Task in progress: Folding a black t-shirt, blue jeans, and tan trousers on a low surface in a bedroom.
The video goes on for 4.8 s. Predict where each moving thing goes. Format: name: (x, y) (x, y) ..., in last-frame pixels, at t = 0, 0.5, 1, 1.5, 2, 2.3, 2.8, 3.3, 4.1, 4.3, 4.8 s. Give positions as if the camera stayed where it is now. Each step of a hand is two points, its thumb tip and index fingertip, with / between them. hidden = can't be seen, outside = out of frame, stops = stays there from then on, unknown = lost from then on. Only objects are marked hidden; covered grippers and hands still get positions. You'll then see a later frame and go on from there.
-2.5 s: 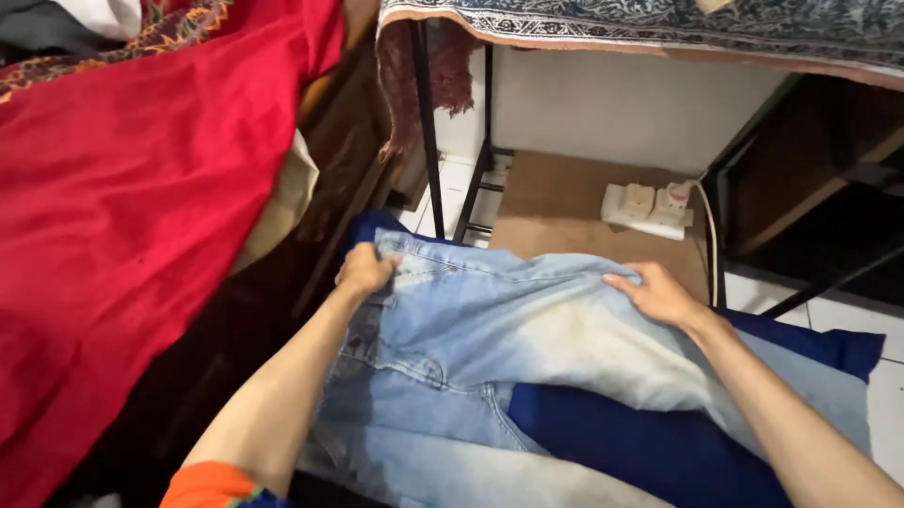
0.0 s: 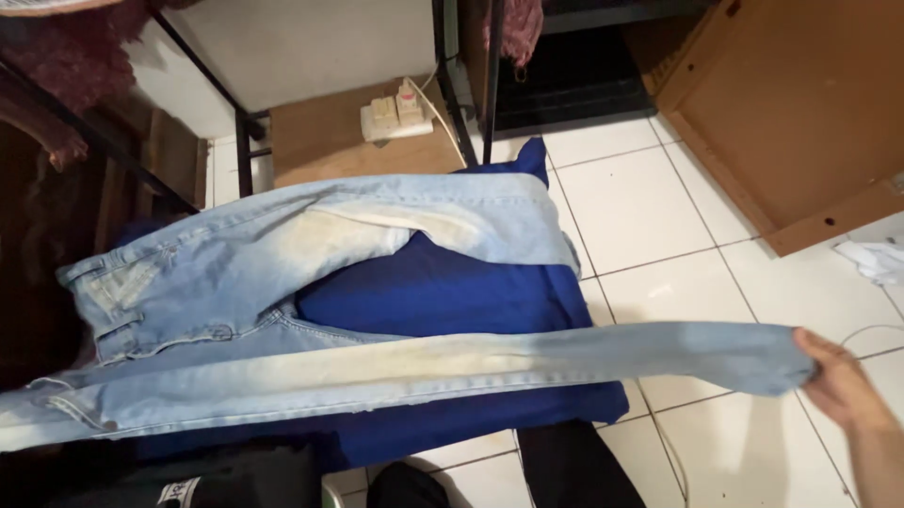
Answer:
light blue faded jeans: (353, 364) (355, 430) (368, 279) (377, 301) (384, 297) (327, 248) (307, 269) (263, 257) (186, 130) (272, 3) outside
right hand: (802, 330)/(783, 332) (805, 387)/(796, 345) (723, 191)/(725, 176) (649, 191)/(652, 184) (404, 204)/(405, 194) (120, 317)/(87, 248) (177, 377)/(149, 370) (44, 305)/outside outside unknown

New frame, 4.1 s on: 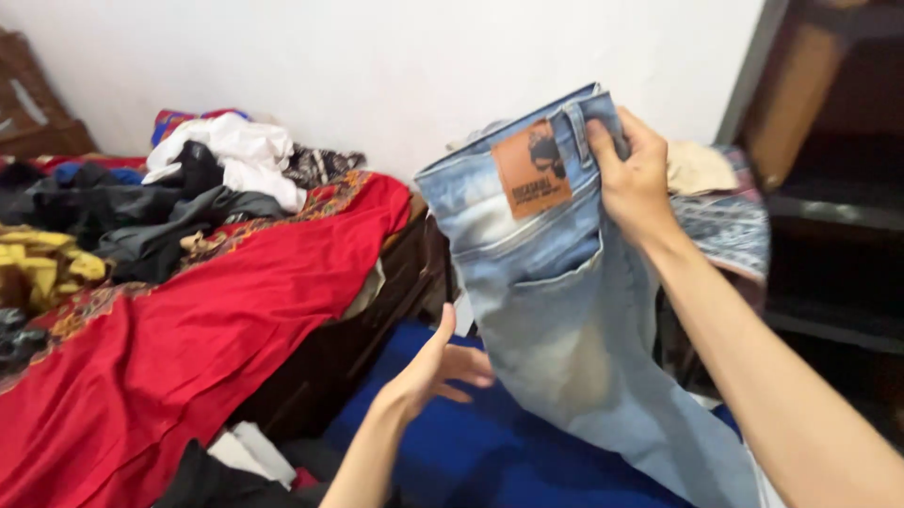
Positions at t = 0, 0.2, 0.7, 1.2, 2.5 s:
light blue faded jeans: (579, 332) (650, 299) (740, 178) (721, 91) (623, 377)
left hand: (452, 313)/(487, 368) (529, 264)/(586, 306) (602, 147)/(618, 141) (607, 24)/(604, 18) (636, 261)/(630, 261)
right hand: (588, 123)/(576, 124) (684, 26)/(664, 35) outside outside (895, 346)/(823, 341)

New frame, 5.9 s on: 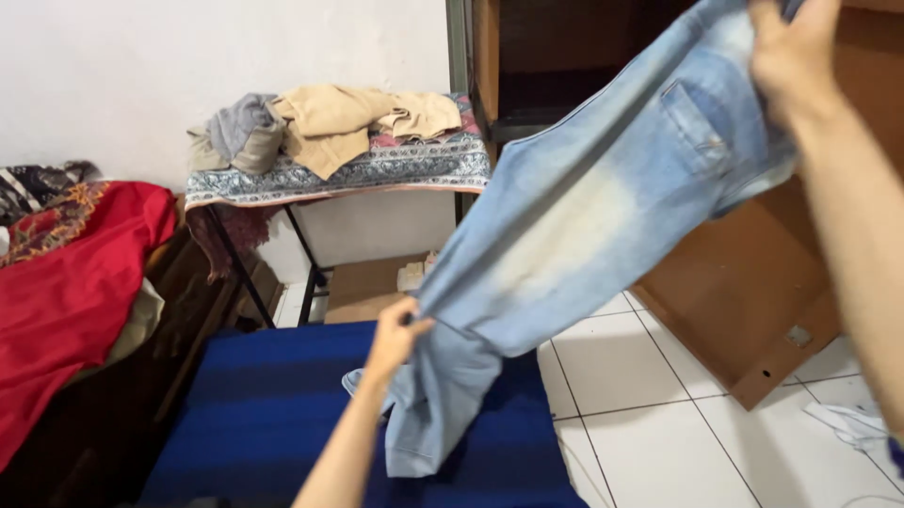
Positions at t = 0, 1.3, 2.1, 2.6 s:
light blue faded jeans: (565, 240) (484, 316) (486, 317) (472, 290)
left hand: (434, 322)/(424, 319) (352, 381)/(319, 370) (391, 387)/(377, 387) (319, 328)/(319, 329)
right hand: (758, 6)/outside (643, 200)/(647, 204) (638, 193)/(636, 199) (679, 179)/(673, 181)

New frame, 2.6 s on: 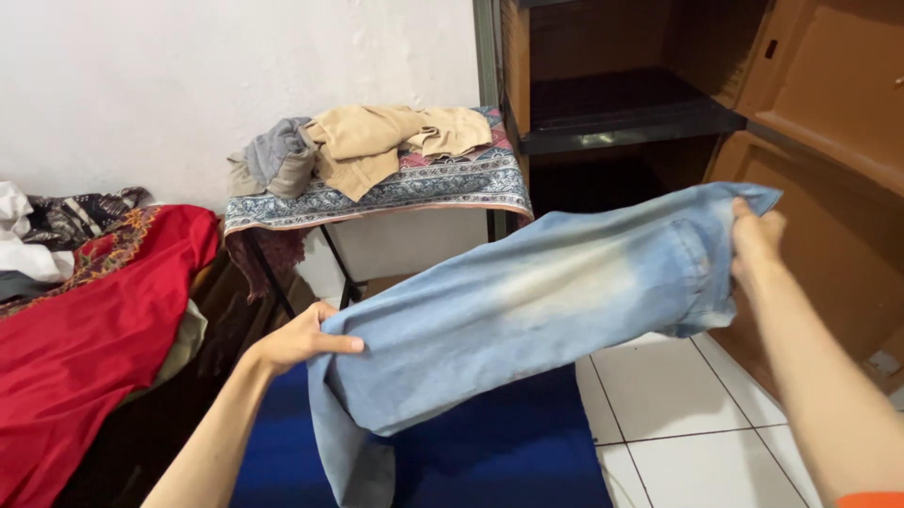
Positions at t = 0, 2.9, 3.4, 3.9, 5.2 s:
light blue faded jeans: (516, 310) (642, 294) (592, 276) (380, 312) (435, 438)
left hand: (364, 347)/(363, 348) (554, 448)/(541, 441) (383, 334)/(358, 333) (83, 323)/(107, 301) (358, 470)/(359, 447)

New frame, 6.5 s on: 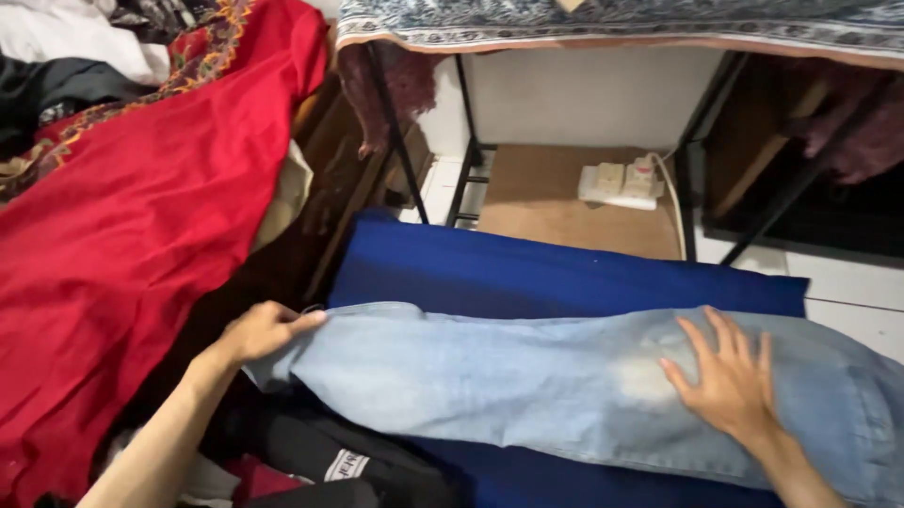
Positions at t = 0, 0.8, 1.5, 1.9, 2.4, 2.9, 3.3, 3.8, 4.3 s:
light blue faded jeans: (579, 388) (580, 375) (556, 391) (568, 385) (583, 387) (592, 397) stops
left hand: (325, 331)/(305, 329) (285, 293)/(285, 300) (286, 304)/(287, 308) (270, 323)/(263, 285) (274, 346)/(261, 339) (259, 336)/(265, 342) (269, 396)/(256, 363) (278, 318)/(249, 295) (269, 362)/(240, 355)
right hand: (666, 365)/(683, 317) (441, 306)/(448, 299) (369, 312)/(370, 287) (314, 302)/(315, 287) (388, 341)/(401, 314) (408, 313)/(413, 314) (409, 323)/(423, 319) (415, 329)/(428, 320) (496, 370)/(514, 326)

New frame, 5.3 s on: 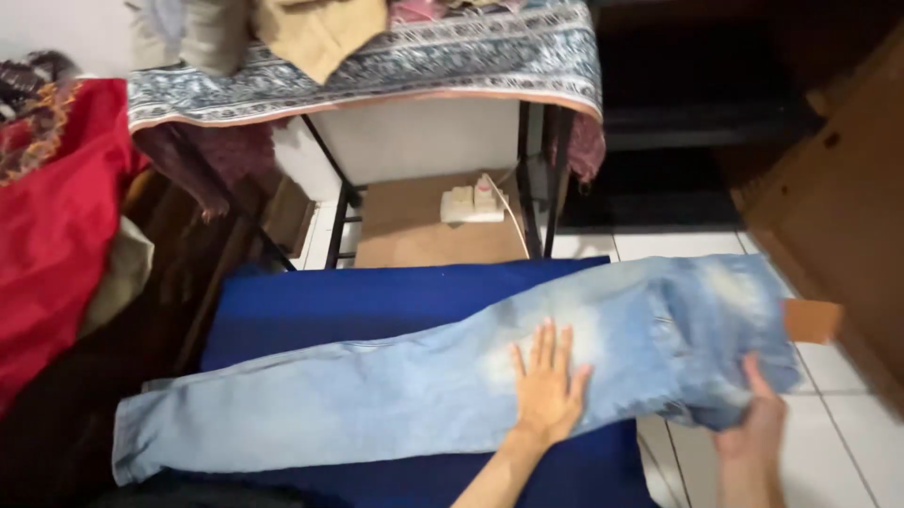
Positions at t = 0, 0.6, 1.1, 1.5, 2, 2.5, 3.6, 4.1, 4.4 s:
light blue faded jeans: (466, 381) (514, 371) (452, 369) (442, 367) (446, 368) (448, 373) (451, 365) stops
left hand: (585, 366)/(563, 326) (479, 343)/(509, 319) (407, 397)/(426, 383) (411, 385)/(420, 370) (428, 406)/(426, 405) (380, 399)/(361, 383) (379, 366)/(424, 366) (249, 350)/(212, 348) (224, 412)/(225, 404)
right hand: (752, 356)/(743, 339) (660, 322)/(675, 301) (427, 427)/(422, 400) (447, 424)/(447, 362) (436, 438)/(432, 367) (407, 381)/(413, 377) (403, 392)/(402, 384) (349, 445)/(347, 384) (281, 436)/(288, 378)

